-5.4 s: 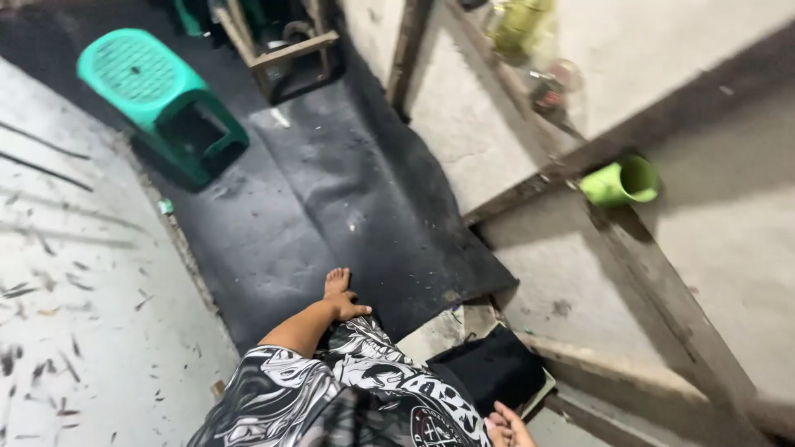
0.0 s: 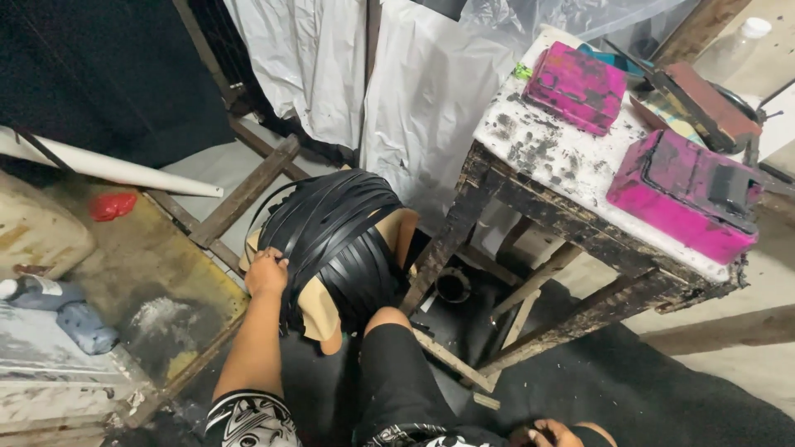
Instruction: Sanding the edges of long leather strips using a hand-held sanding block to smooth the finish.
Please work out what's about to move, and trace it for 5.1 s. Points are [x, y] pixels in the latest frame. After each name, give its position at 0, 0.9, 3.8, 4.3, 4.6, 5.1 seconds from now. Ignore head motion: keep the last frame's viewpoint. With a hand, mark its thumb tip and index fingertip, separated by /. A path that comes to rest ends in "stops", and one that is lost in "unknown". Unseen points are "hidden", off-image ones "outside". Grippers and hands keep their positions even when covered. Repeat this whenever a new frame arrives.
black leather strip: [265, 209] [377, 298] [489, 198] [496, 230] [501, 258] [598, 317]
left hand: [283, 260]/[281, 258] [318, 210]/[315, 200] [670, 6]/outside [467, 270]/[461, 247] [511, 265]/[520, 248] [747, 4]/outside
right hand: [529, 429]/[535, 422] [426, 370]/[411, 347] unknown

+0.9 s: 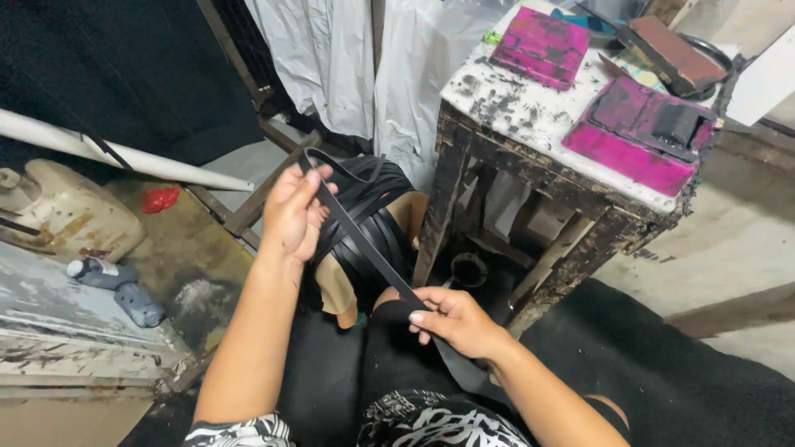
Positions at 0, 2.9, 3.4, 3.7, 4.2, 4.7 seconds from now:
black leather strip: [369, 252] [475, 162] [470, 184] [467, 202] [547, 246] [522, 201]
left hand: [315, 174]/[314, 166] outside [445, 221]/[443, 202] [474, 205]/[487, 195] outside [482, 268]/[472, 258]

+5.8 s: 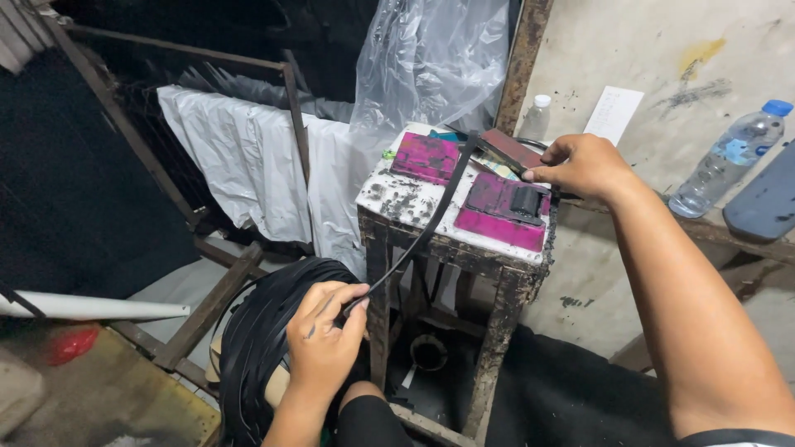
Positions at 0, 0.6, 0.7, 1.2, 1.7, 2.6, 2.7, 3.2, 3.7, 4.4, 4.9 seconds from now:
black leather strip: [404, 258] [399, 266] [399, 269] [399, 285] [402, 303] [403, 290] [396, 320] [403, 300] [396, 341] [405, 341] [426, 288]
reddish-brown sanding block: [512, 153] [592, 106] [567, 217] [407, 377] [394, 424] [402, 379] [426, 299] [397, 388] [432, 311] [445, 300] [435, 355]
left hand: [359, 297]/[367, 289] [345, 320]/[364, 297] [343, 319]/[364, 312] [376, 375]/[383, 334] [367, 385]/[383, 342] [373, 369]/[386, 325] [378, 383]/[389, 328] [370, 394]/[381, 338] [386, 385]/[394, 333] [381, 401]/[398, 339] [400, 377]/[415, 327]
right hand: [526, 177]/[546, 167] [610, 157]/[623, 128] [597, 271]/[607, 219] [440, 408]/[439, 372] outside/[423, 419] [435, 405]/[431, 374] [447, 333]/[454, 302] [438, 408]/[425, 379] [461, 341]/[460, 314] [471, 330]/[471, 303] [466, 384]/[466, 358]

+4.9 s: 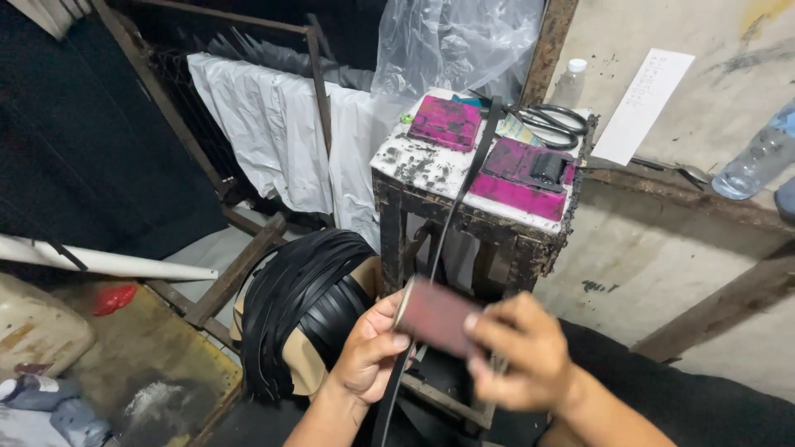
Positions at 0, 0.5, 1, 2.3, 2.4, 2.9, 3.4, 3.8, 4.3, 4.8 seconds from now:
black leather strip: [439, 255] [426, 301] [431, 299] [432, 273] [416, 317] [439, 251] [435, 272] [428, 298] [417, 315] [436, 282]
reddish-brown sanding block: [442, 319] [473, 268] [481, 269] [426, 377] [462, 286] [449, 313] [437, 357] [477, 267] [461, 294] [438, 352]
left hand: [406, 339]/[426, 294] [403, 350]/[423, 299] [414, 346]/[432, 294] [399, 349]/[415, 304] [394, 361]/[414, 310] [401, 351]/[423, 291] [416, 328]/[422, 295] [403, 353]/[422, 295] [407, 339]/[423, 285] [419, 315]/[426, 294]
right hand: [473, 350]/[474, 324] [494, 300]/[498, 271] [503, 296]/[504, 269] [470, 399]/[455, 369] [491, 317]/[489, 287] [482, 342]/[481, 312] [480, 381]/[464, 354] [503, 299]/[503, 269] [493, 324]/[490, 297] [480, 381]/[467, 349]

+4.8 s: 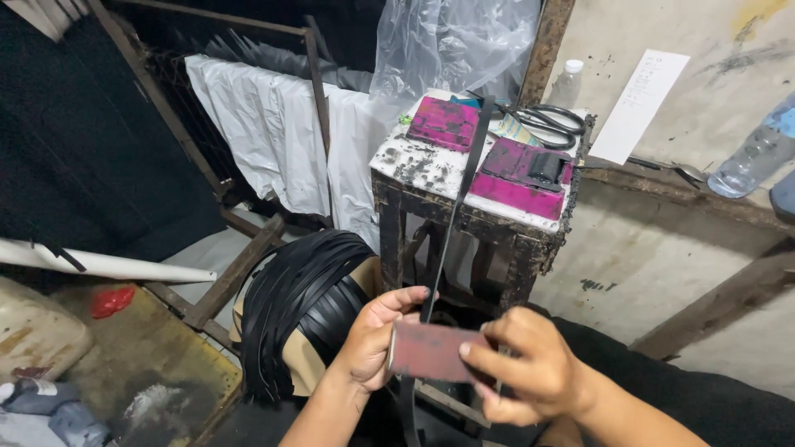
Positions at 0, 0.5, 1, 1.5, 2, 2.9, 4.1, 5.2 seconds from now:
black leather strip: [436, 283] [430, 295] [429, 276] [443, 269] [427, 308] [438, 285] [447, 264] [447, 284]
reddish-brown sanding block: [439, 353] [482, 265] [429, 363] [449, 318] [468, 273] [434, 350] [441, 317] [430, 363]
left hand: [419, 316]/[426, 295] [406, 346]/[425, 293] [408, 323]/[423, 278] [419, 323]/[431, 283] [412, 322]/[429, 289] [424, 324]/[431, 286] [419, 339]/[434, 281] [411, 331]/[441, 280]
right hand: [480, 381]/[467, 349] [502, 293]/[503, 267] [471, 391]/[455, 360] [483, 344]/[478, 315] [493, 308]/[496, 279] [476, 375]/[464, 344] [473, 348]/[469, 318] [475, 390]/[459, 359]

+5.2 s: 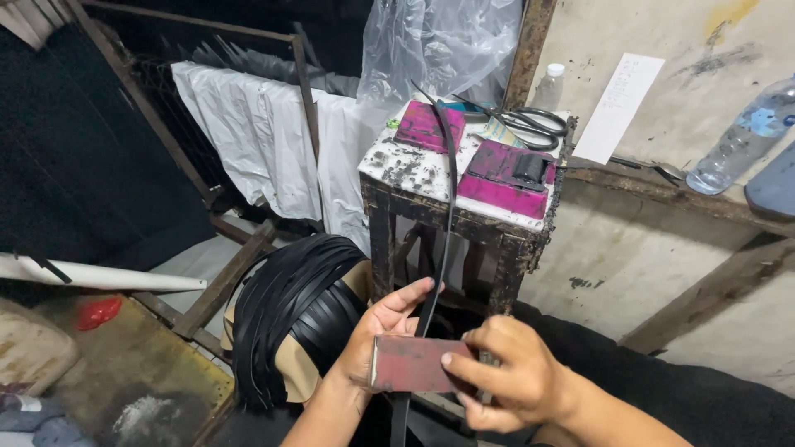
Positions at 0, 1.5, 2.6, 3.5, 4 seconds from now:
black leather strip: [436, 286] [428, 323] [436, 306] [438, 308] [448, 309]
reddish-brown sanding block: [421, 365] [459, 295] [482, 262] stops
left hand: [401, 334]/[431, 282] [425, 329]/[438, 289] [434, 326]/[428, 293] [430, 324]/[433, 303] [444, 327]/[450, 307]
right hand: [465, 390]/[449, 360] [481, 332]/[483, 299] [501, 297]/[505, 269] [505, 300]/[504, 272] [502, 303]/[500, 276]

